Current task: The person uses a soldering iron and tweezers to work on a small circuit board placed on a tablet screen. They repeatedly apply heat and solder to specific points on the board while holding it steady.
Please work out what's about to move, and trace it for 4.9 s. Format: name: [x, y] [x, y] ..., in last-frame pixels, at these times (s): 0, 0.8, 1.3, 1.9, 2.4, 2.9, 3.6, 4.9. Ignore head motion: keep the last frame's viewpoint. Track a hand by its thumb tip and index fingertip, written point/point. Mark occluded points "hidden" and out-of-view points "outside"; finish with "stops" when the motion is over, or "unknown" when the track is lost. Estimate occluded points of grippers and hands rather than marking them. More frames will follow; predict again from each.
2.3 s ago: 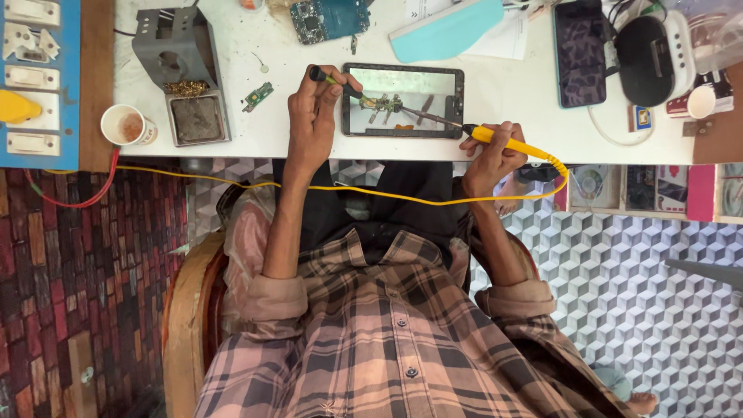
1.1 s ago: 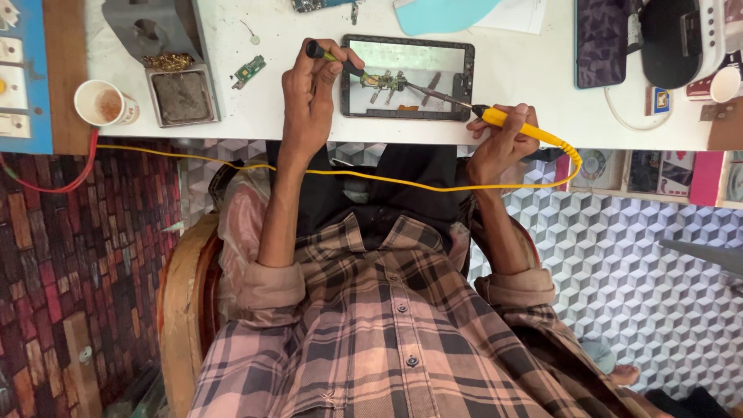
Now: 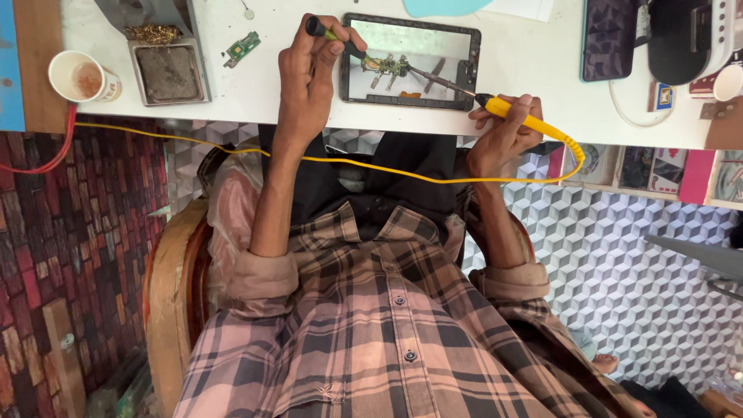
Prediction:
yellow soldering iron: [502, 108] [512, 81] [522, 85] [512, 99] [506, 97] [506, 94] [512, 75] [526, 81]
right hand: [527, 98]/[500, 103] [539, 70]/[516, 83] [539, 93]/[518, 79] [539, 93]/[519, 96] [528, 90]/[510, 96] [529, 86]/[511, 93] [506, 53]/[506, 70] [554, 71]/[531, 75]

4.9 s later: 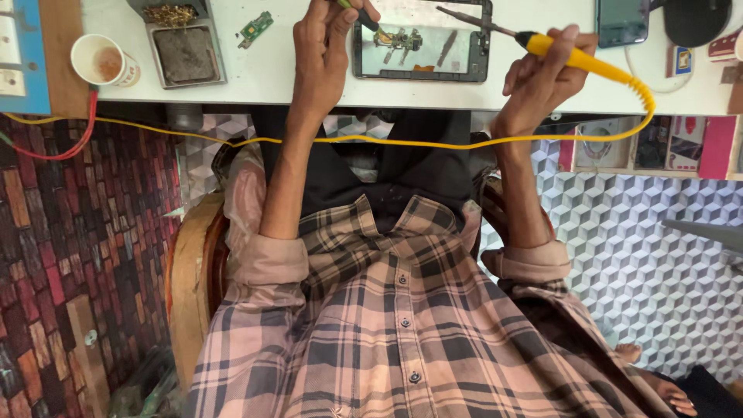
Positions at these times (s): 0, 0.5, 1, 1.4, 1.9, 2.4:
yellow soldering iron: [546, 46] [526, 69] [510, 56] [515, 48] [512, 43] [510, 34]
right hand: [577, 32]/[551, 40] [550, 54]/[529, 66] [531, 47]/[516, 49] [538, 37]/[520, 41] [534, 26]/[514, 39] [527, 13]/[516, 31]

